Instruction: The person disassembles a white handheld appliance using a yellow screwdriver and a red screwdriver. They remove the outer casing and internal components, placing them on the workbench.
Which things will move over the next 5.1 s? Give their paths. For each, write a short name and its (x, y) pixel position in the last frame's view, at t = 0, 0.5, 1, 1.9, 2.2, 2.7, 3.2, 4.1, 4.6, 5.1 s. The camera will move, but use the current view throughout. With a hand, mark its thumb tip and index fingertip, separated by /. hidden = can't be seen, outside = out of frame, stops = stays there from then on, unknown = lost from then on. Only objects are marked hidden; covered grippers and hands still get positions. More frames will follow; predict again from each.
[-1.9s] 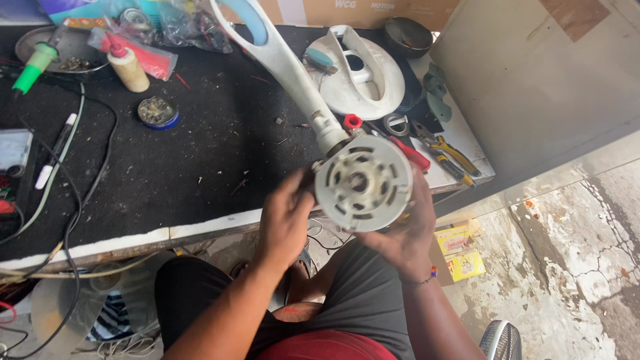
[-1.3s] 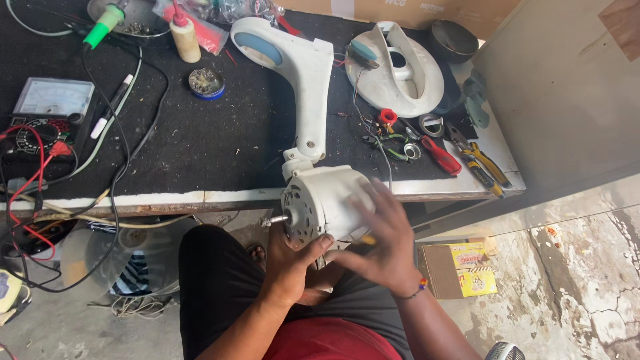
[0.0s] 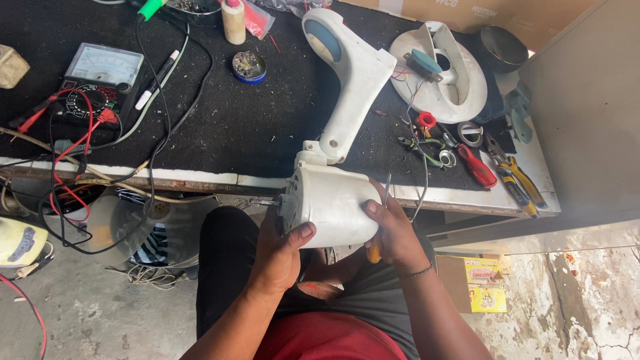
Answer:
white fan motor with neck arm: (335, 140) (328, 139) (331, 141) (335, 131) (337, 119) (345, 112) (347, 104) (305, 119) (309, 128) (309, 131)
white vented motor cover: (337, 206) (328, 205) (334, 206) (343, 195) (347, 181) (358, 173) (357, 161) (274, 171) (286, 178) (282, 179)
yellow screwdriver: (376, 242) (368, 239) (373, 236) (386, 216) (389, 208) (412, 176) (409, 133) (350, 227) (360, 198) (376, 200)
left hand: (321, 224)/(297, 191) (310, 197)/(295, 189) (305, 201)/(298, 194) (303, 194)/(298, 192) (308, 171)/(304, 174) (315, 232)/(244, 183) (356, 202)/(333, 131) (294, 216)/(247, 162) (310, 225)/(249, 165) (304, 227)/(247, 161)
right hand: (366, 207)/(359, 175) (352, 203)/(350, 174) (359, 205)/(352, 174) (365, 193)/(361, 164) (373, 173)/(369, 150) (385, 157)/(384, 139) (375, 131)/(385, 143) (318, 202)/(313, 192) (344, 211)/(346, 200) (382, 212)/(373, 190)

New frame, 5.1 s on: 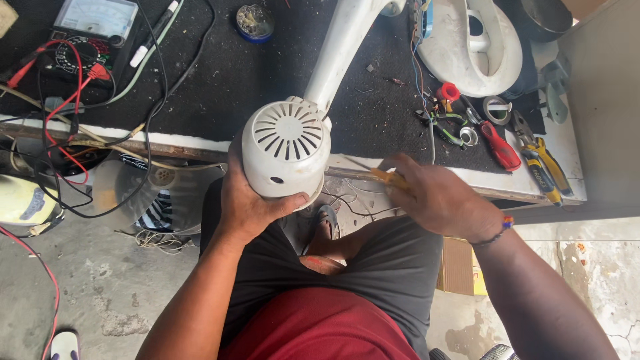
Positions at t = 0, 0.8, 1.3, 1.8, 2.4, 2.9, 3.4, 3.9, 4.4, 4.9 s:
white fan motor with neck arm: (318, 97) (317, 97) (320, 97) (319, 96) (319, 96) (319, 98) (320, 97) (318, 93) (328, 96) (333, 88)
yellow screwdriver: (388, 178) (351, 160) (339, 147) (345, 147) (340, 151) (374, 148) (360, 157) (371, 172) (401, 143) (329, 84)
left hand: (308, 202)/(248, 129) (299, 198)/(248, 130) (301, 197)/(252, 128) (302, 198)/(251, 129) (307, 198)/(251, 127) (308, 197)/(252, 126) (305, 196)/(256, 127) (304, 190)/(260, 129) (315, 194)/(265, 134) (303, 213)/(254, 133)
right hand: (394, 192)/(385, 167) (357, 161)/(358, 157) (380, 151)/(364, 151) (350, 139)/(364, 150) (340, 165)/(346, 162) (370, 152)/(370, 143) (362, 168)/(366, 161) (368, 179)/(371, 165) (406, 163)/(408, 141) (280, 190)/(311, 99)

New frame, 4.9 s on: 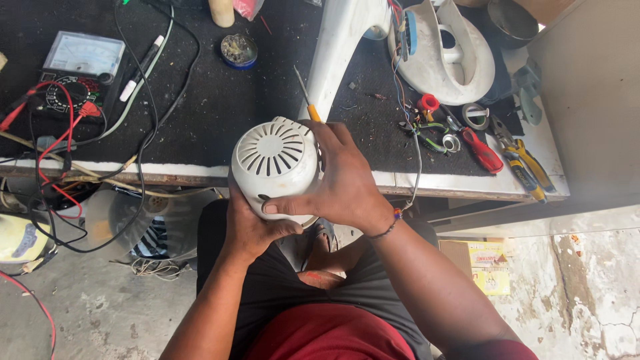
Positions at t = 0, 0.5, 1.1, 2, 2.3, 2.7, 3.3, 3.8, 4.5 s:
white fan motor with neck arm: (315, 110) (307, 150) (313, 127) (308, 130) (309, 129) (297, 116) (303, 117) stops
white vented motor cover: (276, 168) (391, 93) (474, 15) (473, 39) stops
yellow screwdriver: (311, 108) (435, 56) (540, 12) (453, 178) (402, 212) (392, 212) (380, 210) (383, 212) (355, 209)
left hand: (296, 232)/(243, 158) (299, 232)/(241, 153) (301, 231)/(264, 161) (324, 222)/(258, 163) (315, 209)/(263, 164) (285, 164)/(274, 160) (300, 183)/(242, 156) (296, 189)/(231, 137) (292, 167)/(306, 150)
right hand: (271, 213)/(295, 122) (405, 152)/(433, 86) (479, 14)/(512, 12) (436, 194)/(439, 173) (399, 232)/(398, 216) (389, 231)/(390, 216) (379, 226)/(380, 214) (385, 228)/(383, 209) (357, 221)/(357, 204)

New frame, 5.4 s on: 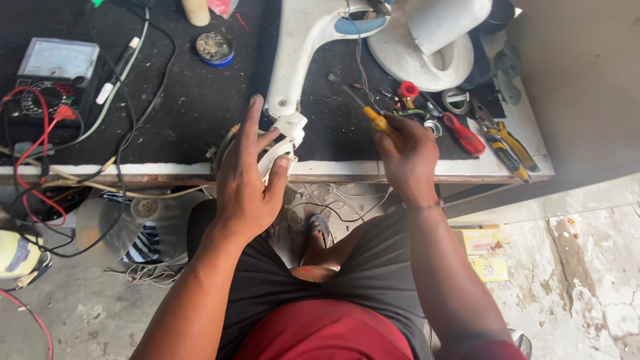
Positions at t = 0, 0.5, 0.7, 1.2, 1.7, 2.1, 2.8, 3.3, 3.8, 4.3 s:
yellow screwdriver: (376, 119) (359, 120) stops
red screwdriver: (458, 129) (458, 129) (455, 125) (458, 178) (334, 213) (328, 213) (324, 208) (328, 202) stops
left hand: (285, 156)/(256, 96) (272, 158)/(295, 128) (273, 157)/(295, 128) (263, 158)/(285, 141) (260, 160)/(288, 150) (262, 160)/(287, 153) (269, 155)/(286, 143) (265, 150)/(288, 142) stops
right hand: (377, 137)/(387, 118) (450, 129)/(460, 115) (458, 142)/(465, 129) (466, 190)/(460, 180) (348, 232)/(351, 210) (341, 232)/(342, 209) (345, 220)/(325, 211) (356, 207)/(349, 210) (345, 215)/(343, 212) (353, 215)/(357, 202)

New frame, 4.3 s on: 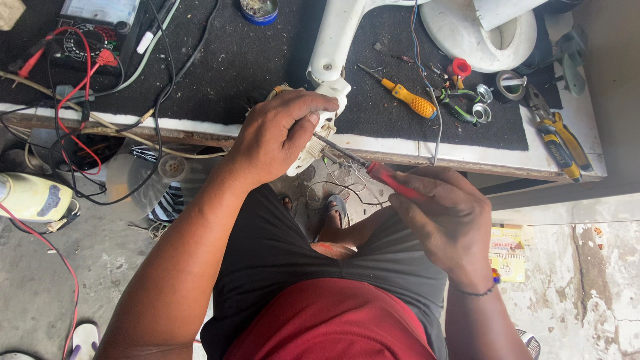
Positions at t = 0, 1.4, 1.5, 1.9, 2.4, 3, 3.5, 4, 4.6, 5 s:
left hand: (311, 111)/(335, 106) (314, 112)/(337, 108) (313, 112)/(336, 108) (312, 113)/(335, 107) (314, 113)/(335, 106) (313, 113)/(337, 105) (321, 125)/(325, 110) (307, 142)/(330, 117) (309, 143)/(326, 129) (312, 141)/(327, 127)
right hand: (396, 194)/(401, 180) (388, 200)/(394, 180) (386, 200)/(395, 179) (408, 181)/(395, 177) (389, 193)/(407, 166) (388, 196)/(391, 178) (389, 190)/(389, 178) (399, 189)/(391, 179) (385, 202)/(392, 176) (390, 193)/(389, 181)

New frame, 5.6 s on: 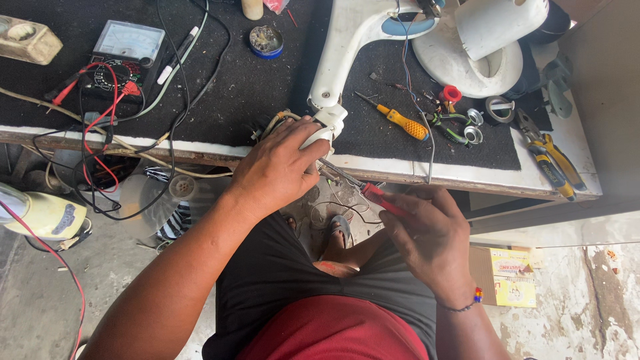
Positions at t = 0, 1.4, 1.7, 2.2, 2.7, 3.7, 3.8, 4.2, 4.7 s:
red screwdriver: (373, 193) (374, 190) (375, 191) (374, 189) (373, 193) (389, 193) (389, 194) (392, 193) (392, 181)
left hand: (314, 159)/(329, 147) (303, 156)/(322, 148) (302, 157)/(322, 148) (303, 156)/(322, 147) (304, 158)/(316, 151) (309, 160)/(317, 154) (311, 159)/(315, 156) (314, 157)/(317, 153) (322, 161)/(322, 153)
right hand: (384, 213)/(390, 196) (388, 211)/(390, 189) (383, 214)/(392, 188) (384, 211)/(389, 190) (383, 214)/(387, 193) (398, 213)/(404, 199) (398, 214)/(404, 198) (399, 209)/(398, 199) (404, 199)/(397, 189)

